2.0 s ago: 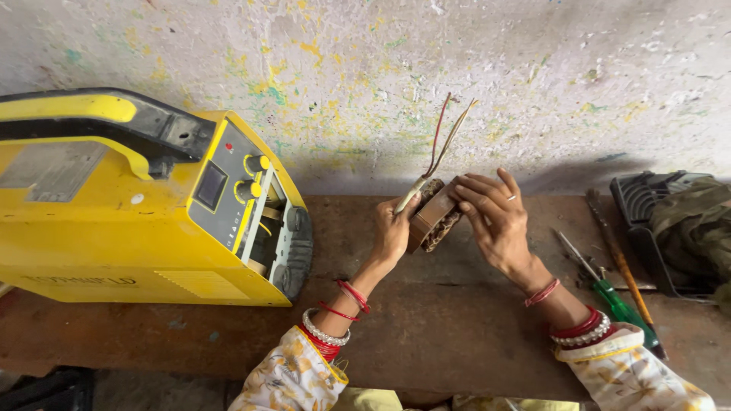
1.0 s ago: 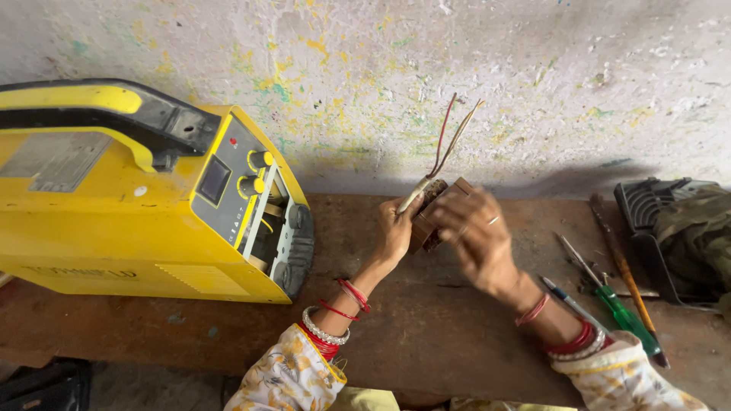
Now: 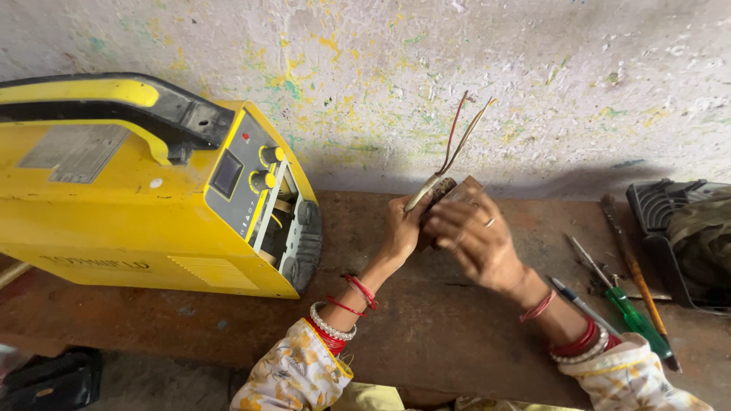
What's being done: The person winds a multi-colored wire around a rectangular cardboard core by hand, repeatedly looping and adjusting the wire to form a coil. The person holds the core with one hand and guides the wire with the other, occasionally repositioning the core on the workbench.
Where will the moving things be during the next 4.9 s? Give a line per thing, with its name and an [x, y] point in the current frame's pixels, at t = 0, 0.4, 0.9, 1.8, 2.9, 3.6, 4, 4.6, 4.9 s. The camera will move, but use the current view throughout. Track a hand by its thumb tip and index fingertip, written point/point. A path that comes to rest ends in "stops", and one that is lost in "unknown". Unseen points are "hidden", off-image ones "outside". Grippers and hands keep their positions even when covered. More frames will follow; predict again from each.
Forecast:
right hand: [445, 233]/[435, 220] [446, 229]/[441, 215] [455, 223]/[446, 211] [469, 204]/[456, 192] [463, 212]/[456, 199] [465, 202]/[457, 194] [463, 208]/[454, 197] [465, 213]/[454, 200] [471, 202]/[464, 192]

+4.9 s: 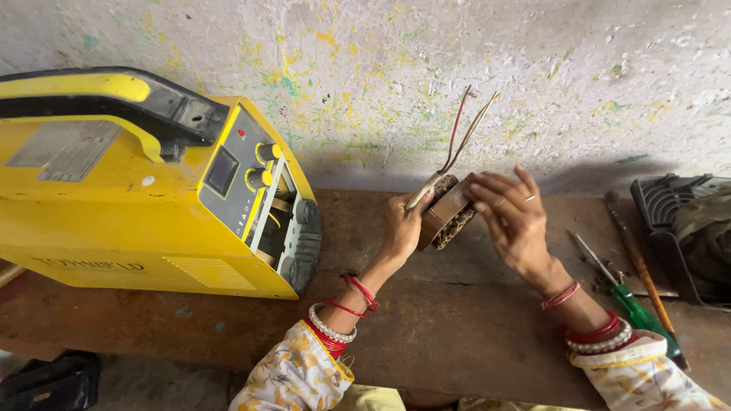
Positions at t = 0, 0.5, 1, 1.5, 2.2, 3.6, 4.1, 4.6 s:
right hand: [474, 198]/[466, 187] [475, 196]/[469, 183] [473, 201]/[465, 193] [456, 220]/[449, 208] [468, 200]/[462, 190] [466, 202]/[460, 190] [444, 231]/[439, 213] [446, 225]/[439, 212]

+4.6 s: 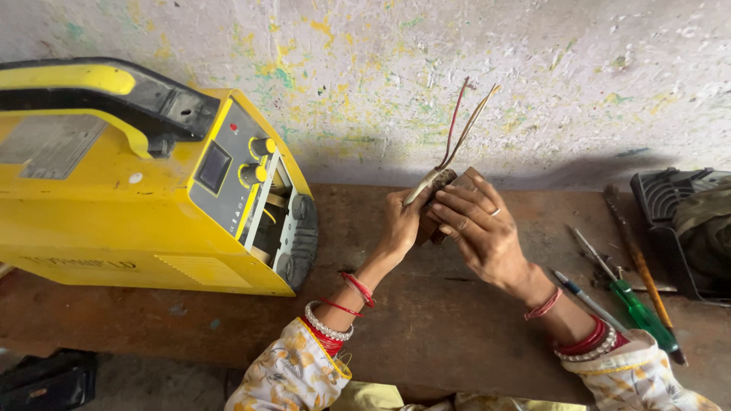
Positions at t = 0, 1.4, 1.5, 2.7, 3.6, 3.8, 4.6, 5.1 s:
right hand: [445, 222]/[438, 208] [468, 196]/[460, 186] [468, 196]/[460, 186] [470, 191]/[463, 183] [472, 191]/[466, 178] [444, 225]/[435, 211] [470, 196]/[463, 185] [453, 216]/[444, 205]

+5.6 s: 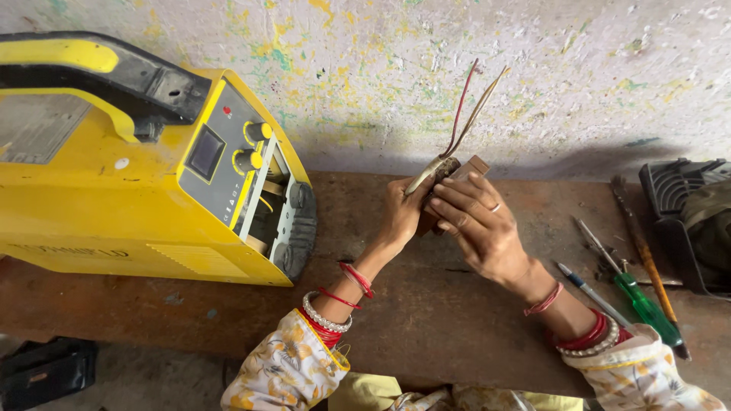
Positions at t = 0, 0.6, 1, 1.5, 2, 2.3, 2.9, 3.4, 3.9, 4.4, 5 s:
brown stator core with coil and wires: [441, 188] [445, 196] [450, 197] [458, 197] [455, 197] [452, 198] [447, 196] [449, 197] [453, 201] [470, 180] [452, 195]
small reddish-brown sandpaper piece: hidden hidden [501, 164] [503, 169] [505, 174] [506, 176] [497, 185] [499, 185] [499, 185] [530, 165] [518, 164]
left hand: [429, 176]/[434, 197] [429, 174]/[427, 202] [432, 179]/[436, 190] [449, 182]/[445, 194] [446, 179]/[446, 188] [441, 206]/[444, 175] [462, 144]/[434, 150] [488, 150]/[460, 160] [495, 168]/[472, 173] [476, 169]/[468, 134] [431, 171]/[433, 165]
right hand: [446, 219]/[440, 200] [483, 186]/[466, 176] [509, 170]/[506, 160] [492, 176]/[486, 165] [488, 181]/[482, 169] [518, 168]/[510, 162] [508, 174]/[496, 170] [508, 174]/[499, 169] [512, 173]/[502, 168] [542, 161]/[532, 153] [527, 167]/[520, 156]

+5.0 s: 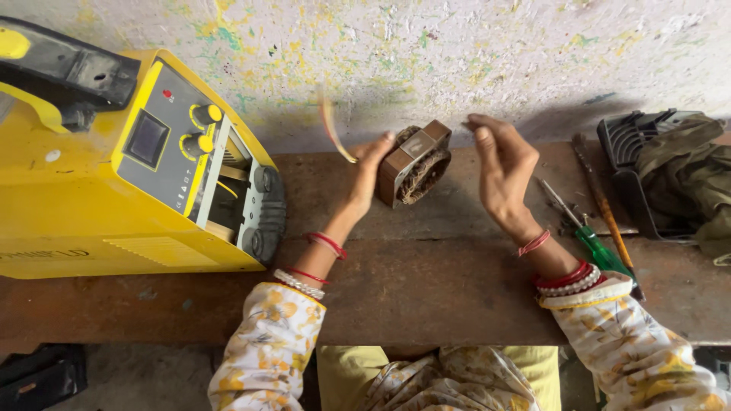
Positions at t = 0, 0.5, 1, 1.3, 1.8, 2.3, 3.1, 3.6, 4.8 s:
brown stator core with coil and wires: [415, 164] [405, 164] [416, 163] [415, 164] [414, 164] [412, 165] [415, 163] [387, 139] [325, 129]
small reddish-brown sandpaper piece: [469, 126] [469, 158] [469, 187] [469, 204] stops
olive green cloth: [686, 180] [686, 180] [686, 180] [686, 180] [676, 155] [595, 179] [470, 246] [550, 143] [384, 198]
left hand: [390, 142]/[395, 136] [380, 136]/[397, 151] [384, 133]/[384, 159] [385, 132]/[385, 163] [386, 131]/[380, 164] [390, 139]/[402, 145] [390, 141]/[397, 143] [351, 125]/[354, 121] [274, 123]/[286, 127]
right hand: [479, 128]/[473, 118] [411, 163]/[397, 150] [460, 162]/[461, 157] [560, 165]/[572, 167] [592, 182]/[586, 160] [575, 174]/[553, 159] [454, 258]/[436, 234] [586, 101]/[583, 88] [360, 205]/[350, 184]

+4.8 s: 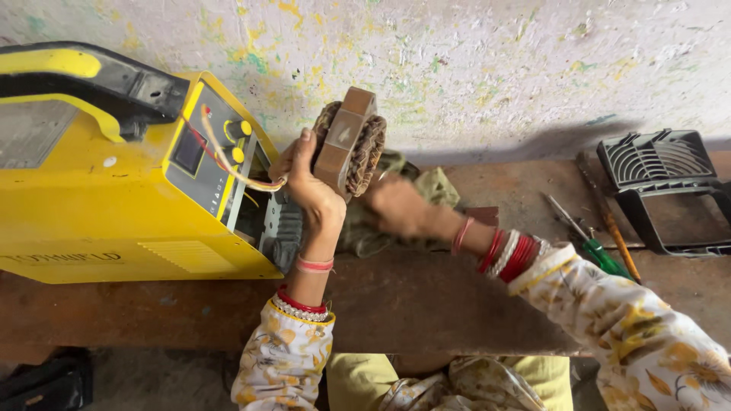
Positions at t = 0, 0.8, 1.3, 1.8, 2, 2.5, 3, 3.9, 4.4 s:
brown stator core with coil and wires: [348, 143] [377, 162] [403, 183] [402, 186] [401, 187] [403, 182] [395, 191] [397, 179] [403, 183]
small reddish-brown sandpaper piece: [483, 216] [483, 216] [483, 216] [483, 216] [483, 216] [469, 206] hidden hidden [413, 153]
olive green cloth: [400, 208] [457, 143] [692, 107] [730, 177] [730, 177] hidden hidden hidden hidden
left hand: [302, 136]/[313, 140] [342, 143]/[347, 144] [377, 159]/[381, 160] [374, 159]/[378, 162] [375, 159]/[378, 164] [374, 161]/[382, 165] stops
right hand: [375, 215]/[366, 196] [436, 137]/[422, 124] [672, 94]/[669, 69] [677, 158]/[679, 142] [578, 203]/[572, 188] [474, 208]/[469, 195] [399, 180]/[402, 154] [395, 188]/[390, 177] [420, 168]/[406, 164]

